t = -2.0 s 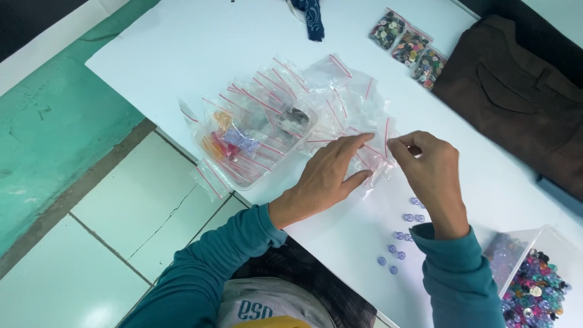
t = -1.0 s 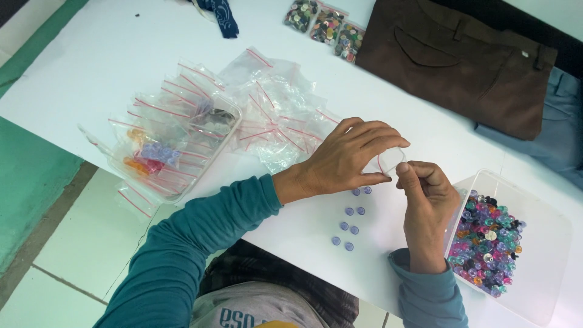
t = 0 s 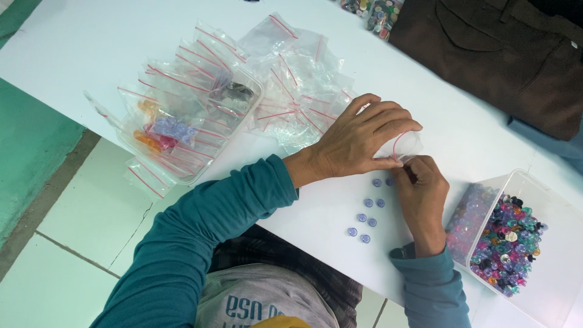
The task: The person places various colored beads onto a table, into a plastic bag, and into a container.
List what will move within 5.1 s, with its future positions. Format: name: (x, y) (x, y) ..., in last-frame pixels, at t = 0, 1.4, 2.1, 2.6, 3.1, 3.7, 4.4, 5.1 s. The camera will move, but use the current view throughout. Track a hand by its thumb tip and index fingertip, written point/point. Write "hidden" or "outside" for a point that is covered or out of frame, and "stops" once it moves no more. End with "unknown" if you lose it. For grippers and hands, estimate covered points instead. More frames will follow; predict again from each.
small clear zip bag with red seal: (399, 146) (398, 148) (398, 149) (397, 151) (400, 164) (401, 161) (401, 170) (400, 167)
left hand: (404, 162)/(419, 126) (408, 172)/(412, 129) (408, 168)/(412, 128) (405, 174)/(412, 133) (409, 184)/(417, 146) (406, 183)/(415, 143) (411, 193)/(420, 152) (405, 192)/(417, 150)
right hand: (397, 164)/(401, 170) (403, 172)/(410, 162) (395, 191)/(396, 182) (379, 202)/(375, 193) (424, 175)/(436, 167) (360, 220)/(356, 212) (423, 180)/(435, 170) (350, 237)/(349, 227)

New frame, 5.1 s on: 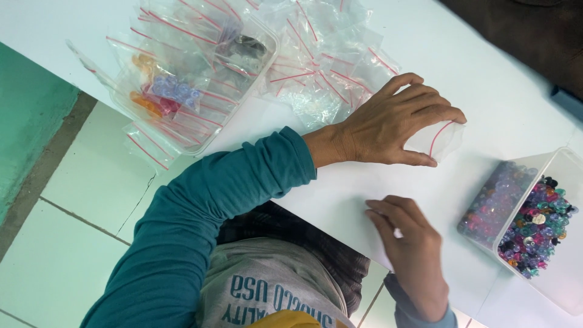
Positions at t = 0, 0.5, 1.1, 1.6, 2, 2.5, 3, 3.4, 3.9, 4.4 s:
small clear zip bag with red seal: (434, 140) (431, 124) (447, 122) (446, 125) (443, 133) (441, 135) (440, 141) (432, 141) (436, 144) (443, 113)
left hand: (435, 167)/(458, 120) (446, 155)/(454, 101) (443, 132)/(445, 86) (432, 130)/(440, 111) (431, 124)/(420, 123) (431, 132)/(425, 131) (427, 142)/(423, 138) (435, 135)/(434, 131) (445, 141)/(444, 137) (369, 94)/(379, 75)
right hand: (370, 214)/(369, 204) (481, 130)/(496, 116) (447, 124)/(432, 132) (439, 139)/(447, 125) (424, 143)/(435, 139) (445, 142)/(443, 140) (450, 141)/(451, 139) (465, 143)/(462, 138) (454, 150)/(453, 150) (476, 126)/(477, 111)

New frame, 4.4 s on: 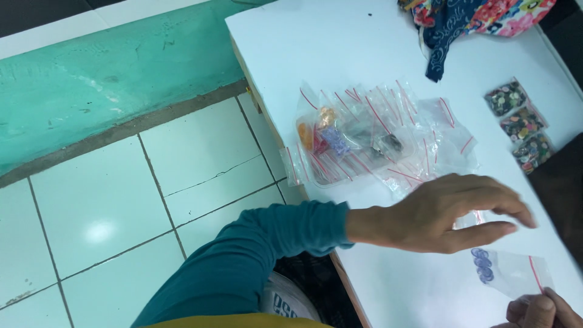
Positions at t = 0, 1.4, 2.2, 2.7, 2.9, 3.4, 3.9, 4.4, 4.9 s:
small clear zip bag with red seal: (512, 272) (332, 119) stops
purple bead: hidden hidden hidden hidden hidden hidden outside (494, 301) (463, 265)
purple bead: hidden hidden hidden hidden hidden hidden outside (480, 279) (469, 275)
left hand: (510, 228)/(529, 221) outside outside outside outside outside (526, 315)/outside (462, 258)/(470, 261) outside
right hand: (547, 300)/(548, 289) outside outside outside outside outside outside (487, 293)/(492, 278) outside

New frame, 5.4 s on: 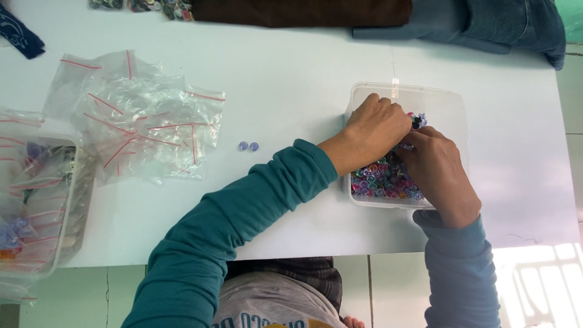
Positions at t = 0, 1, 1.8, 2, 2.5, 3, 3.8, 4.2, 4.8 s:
purple bead: hidden (258, 148) (239, 165) (234, 169) stops
purple bead: hidden (283, 167) (253, 168) (247, 168) stops
purple bead: hidden hidden hidden hidden hidden (356, 171) (249, 189) stops
left hand: (388, 122)/(389, 135) (253, 148)/(243, 148) (291, 169)/(289, 159) (348, 158)/(354, 173) (370, 158)/(373, 168) (308, 166)/(310, 162) (238, 192)/(231, 177) (340, 162)/(343, 181) (368, 160)/(373, 170)
right hand: (406, 148)/(395, 146) (281, 170)/(278, 162) (304, 187)/(298, 177) (392, 176)/(385, 169) (396, 170)/(399, 180) (355, 176)/(353, 168) (252, 193)/(249, 186) (377, 180)/(372, 173) (397, 173)/(399, 184)

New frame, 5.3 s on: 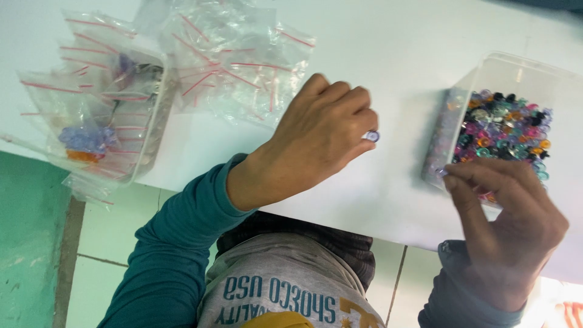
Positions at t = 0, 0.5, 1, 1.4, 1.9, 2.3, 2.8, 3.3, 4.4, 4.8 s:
small clear zip bag with red seal: hidden hidden hidden hidden hidden hidden (290, 48) (290, 48) (314, 52) (335, 83)
purple bead: (372, 136) (299, 167) hidden hidden hidden hidden (298, 164) stops
purple bead: (443, 172) (312, 171) hidden hidden hidden hidden (313, 166) stops
purple bead: hidden hidden hidden hidden hidden hidden (385, 67) hidden (302, 95) hidden
purple bead: hidden hidden hidden hidden hidden hidden (430, 112) hidden (315, 95) hidden
left hand: (371, 143)/(362, 131) (300, 172)/(292, 160) (444, 163)/(441, 169) (461, 149)/(468, 152) (472, 139)/(470, 149) (472, 139)/(470, 151) (367, 60)/(378, 58) (324, 89)/(325, 80) (306, 50)/(301, 51) (325, 77)/(315, 79)
right hand: (451, 171)/(454, 170) (314, 172)/(313, 166) (474, 179)/(474, 169) (489, 162)/(487, 162) (519, 160)/(517, 150) (512, 157)/(508, 154) (431, 115)/(437, 105) (342, 94)/(343, 82) (338, 42)/(340, 27) (326, 100)/(338, 80)

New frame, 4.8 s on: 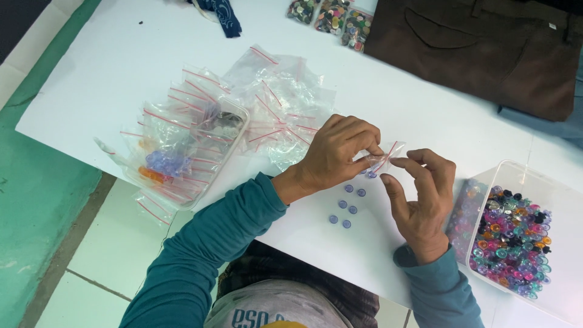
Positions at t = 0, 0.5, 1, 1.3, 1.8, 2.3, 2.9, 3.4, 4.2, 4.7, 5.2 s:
small clear zip bag with red seal: (383, 159) (388, 167) (380, 172) (376, 156) (374, 137) (381, 157) (382, 160) (379, 145) (379, 162) (372, 140) (375, 146)
purple bead: (349, 189) (349, 189) (349, 189) (349, 189) (349, 189) (349, 189) (349, 189) (349, 189) (349, 189) (349, 189) (365, 180)
purple bead: (361, 192) (361, 192) (361, 192) (361, 192) (361, 192) (361, 192) (361, 192) (361, 192) (361, 192) (361, 192) (369, 180)
left hand: (379, 155)/(373, 155) (390, 160)/(376, 164) (394, 196)/(409, 158) (390, 174)/(395, 140) (387, 160)/(390, 115) (393, 183)/(401, 139) (393, 187)/(402, 142) (390, 171)/(396, 123) (391, 187)/(399, 142) (384, 162)/(386, 120) (385, 168)/(389, 128)
right hand: (382, 174)/(394, 160) (382, 178)/(387, 177) (385, 179)/(386, 178) (406, 170)/(404, 165) (375, 164)/(376, 169) (415, 158)/(421, 155) (420, 161)/(421, 156) (370, 177)/(379, 183) (402, 164)/(410, 153) (363, 193)/(366, 176) (367, 187)/(368, 177)

